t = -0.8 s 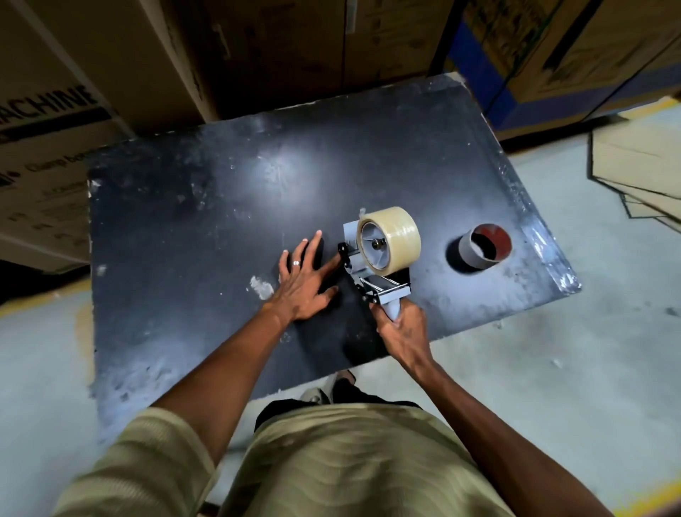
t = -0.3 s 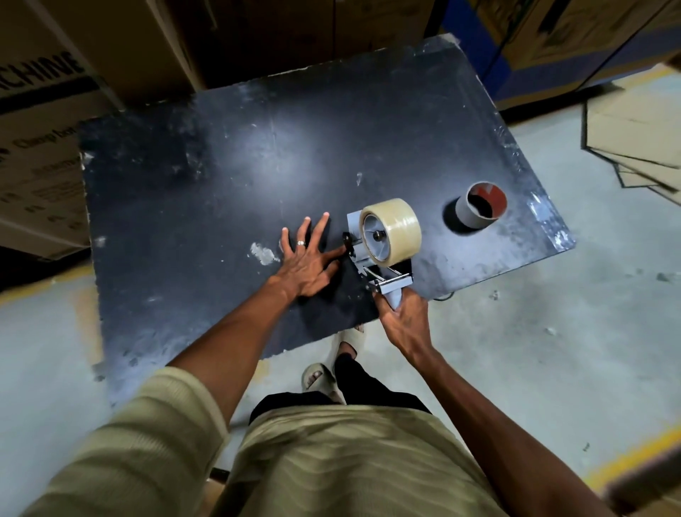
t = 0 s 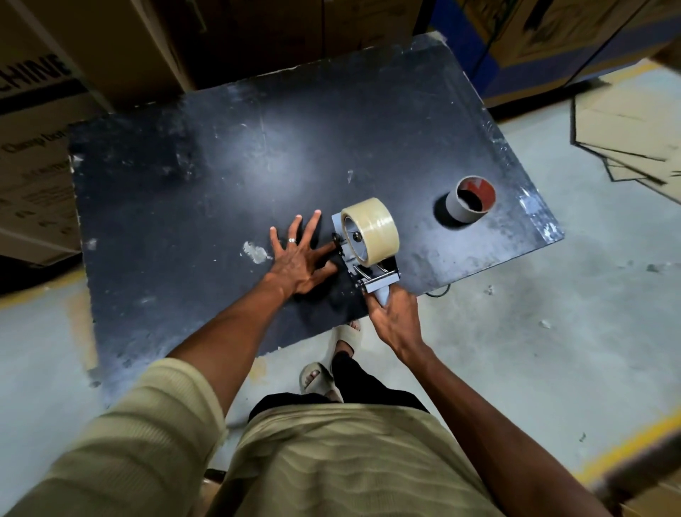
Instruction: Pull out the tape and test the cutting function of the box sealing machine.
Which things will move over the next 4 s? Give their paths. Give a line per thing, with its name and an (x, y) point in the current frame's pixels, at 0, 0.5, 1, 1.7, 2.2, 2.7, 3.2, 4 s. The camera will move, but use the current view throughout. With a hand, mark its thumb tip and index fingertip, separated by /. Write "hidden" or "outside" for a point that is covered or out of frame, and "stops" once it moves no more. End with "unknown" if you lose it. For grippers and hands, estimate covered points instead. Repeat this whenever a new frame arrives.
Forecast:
tape gun with clear tape roll: (367, 249) (372, 266) (388, 299) (402, 329) (400, 340) (399, 350) (408, 358) (426, 299)
left hand: (335, 264)/(335, 245) (334, 266)/(336, 238) (341, 271)/(341, 222) (339, 283)/(351, 247) (348, 302)/(361, 269) (350, 309)/(362, 276) (349, 310)/(361, 278) (376, 301)/(371, 264)
right hand: (367, 293)/(375, 294) (375, 308)/(384, 315) (388, 341)/(405, 357) (403, 371)/(423, 393) (404, 381)/(424, 402) (403, 397)/(413, 415) (406, 412)/(412, 426) (403, 336)/(399, 345)

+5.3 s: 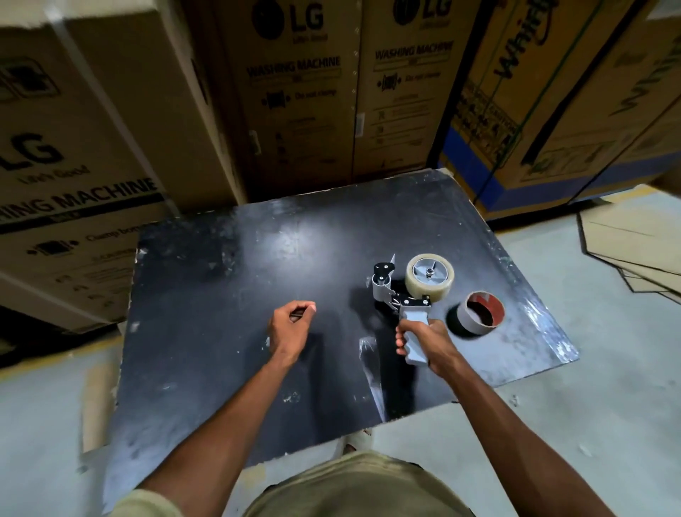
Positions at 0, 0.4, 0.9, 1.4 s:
tape gun with clear tape roll: (413, 295) (400, 266) (393, 263) (392, 265)
left hand: (312, 310)/(315, 309) (297, 302)/(301, 301) (287, 303)/(290, 301) (292, 312)/(293, 305)
right hand: (399, 332)/(400, 333) (394, 302)/(396, 302) (389, 297)/(393, 297) (387, 290)/(401, 296)

